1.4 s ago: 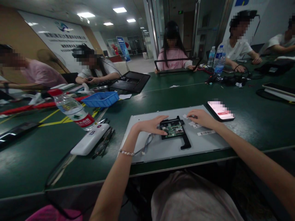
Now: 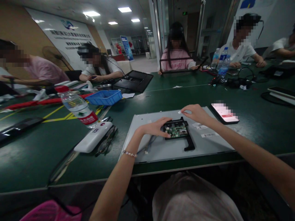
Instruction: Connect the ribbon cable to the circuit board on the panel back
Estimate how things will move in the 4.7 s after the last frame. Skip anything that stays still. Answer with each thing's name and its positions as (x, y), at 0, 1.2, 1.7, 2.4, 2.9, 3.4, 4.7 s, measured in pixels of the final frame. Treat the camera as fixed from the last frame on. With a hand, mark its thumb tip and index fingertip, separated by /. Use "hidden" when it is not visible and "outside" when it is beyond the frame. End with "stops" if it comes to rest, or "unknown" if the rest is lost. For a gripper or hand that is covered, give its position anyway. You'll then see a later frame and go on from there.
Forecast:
small white tape piece: (180, 112) (176, 119) (176, 119) (178, 119) stops
small white tape piece: (195, 125) (195, 125) (195, 125) (195, 125) (195, 125) (191, 127) (190, 129)
left hand: (170, 138)/(174, 120) (170, 138)/(174, 120) (170, 138)/(173, 119) (170, 138)/(173, 119) (170, 138)/(174, 118) (180, 124)/(184, 117) (187, 135)/(191, 133)
right hand: (183, 114)/(180, 114) (179, 120)/(177, 122) (179, 120)/(176, 121) (198, 123)/(194, 121) (197, 124)/(195, 125) (193, 126)/(192, 126) (192, 129)/(189, 129)

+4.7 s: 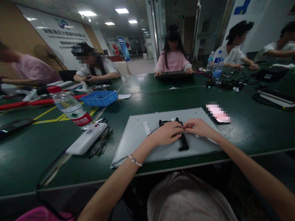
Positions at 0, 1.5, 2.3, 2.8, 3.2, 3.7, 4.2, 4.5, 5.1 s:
long white tape strip: (147, 128) (147, 128) (149, 131) (150, 141) (148, 137) (151, 141) stops
left hand: (181, 136)/(185, 134) (144, 125)/(147, 122) (146, 129)/(145, 129) (147, 137)/(145, 136) (148, 132)/(148, 132) (152, 140)/(147, 139) stops
right hand: (186, 130)/(183, 130) (187, 127)/(186, 129) (187, 128)/(186, 130) (174, 139)/(168, 133) (151, 161)/(148, 149) (151, 161)/(151, 154) (152, 158)/(153, 156) (154, 158)/(154, 158) (153, 155)/(154, 157)

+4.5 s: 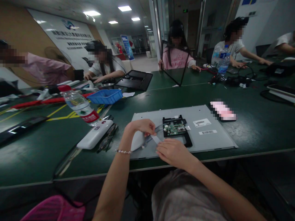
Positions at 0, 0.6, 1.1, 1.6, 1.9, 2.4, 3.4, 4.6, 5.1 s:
long white tape strip: (156, 139) (154, 137) (154, 135) (152, 132) stops
small white tape piece: (177, 117) (177, 117) (177, 117) (177, 117) (177, 117) (186, 113) (168, 116) stops
small white tape piece: (188, 128) (188, 128) (188, 128) (188, 128) (188, 128) (188, 128) (188, 128) (193, 122) (194, 122)
left hand: (156, 136)/(152, 135) (155, 135)/(151, 134) (155, 133)/(152, 132) (164, 128)/(164, 127) (173, 136)/(175, 127) (173, 137)/(175, 128) (173, 136)/(175, 128) (172, 136)/(174, 127) (158, 139)/(158, 134)
right hand: (158, 153)/(158, 154) (157, 150)/(157, 152) (158, 148)/(156, 149) (186, 119)/(182, 118) (178, 118)/(176, 118) (187, 113)/(185, 113) (170, 118)/(168, 118) (195, 121)/(193, 123) (196, 123)/(194, 121)

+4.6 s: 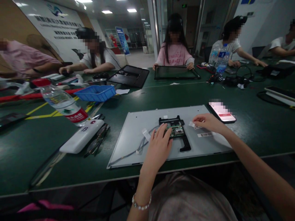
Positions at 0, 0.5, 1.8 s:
left hand: (169, 140)/(172, 129) (154, 143)/(155, 137) (145, 134)/(146, 134)

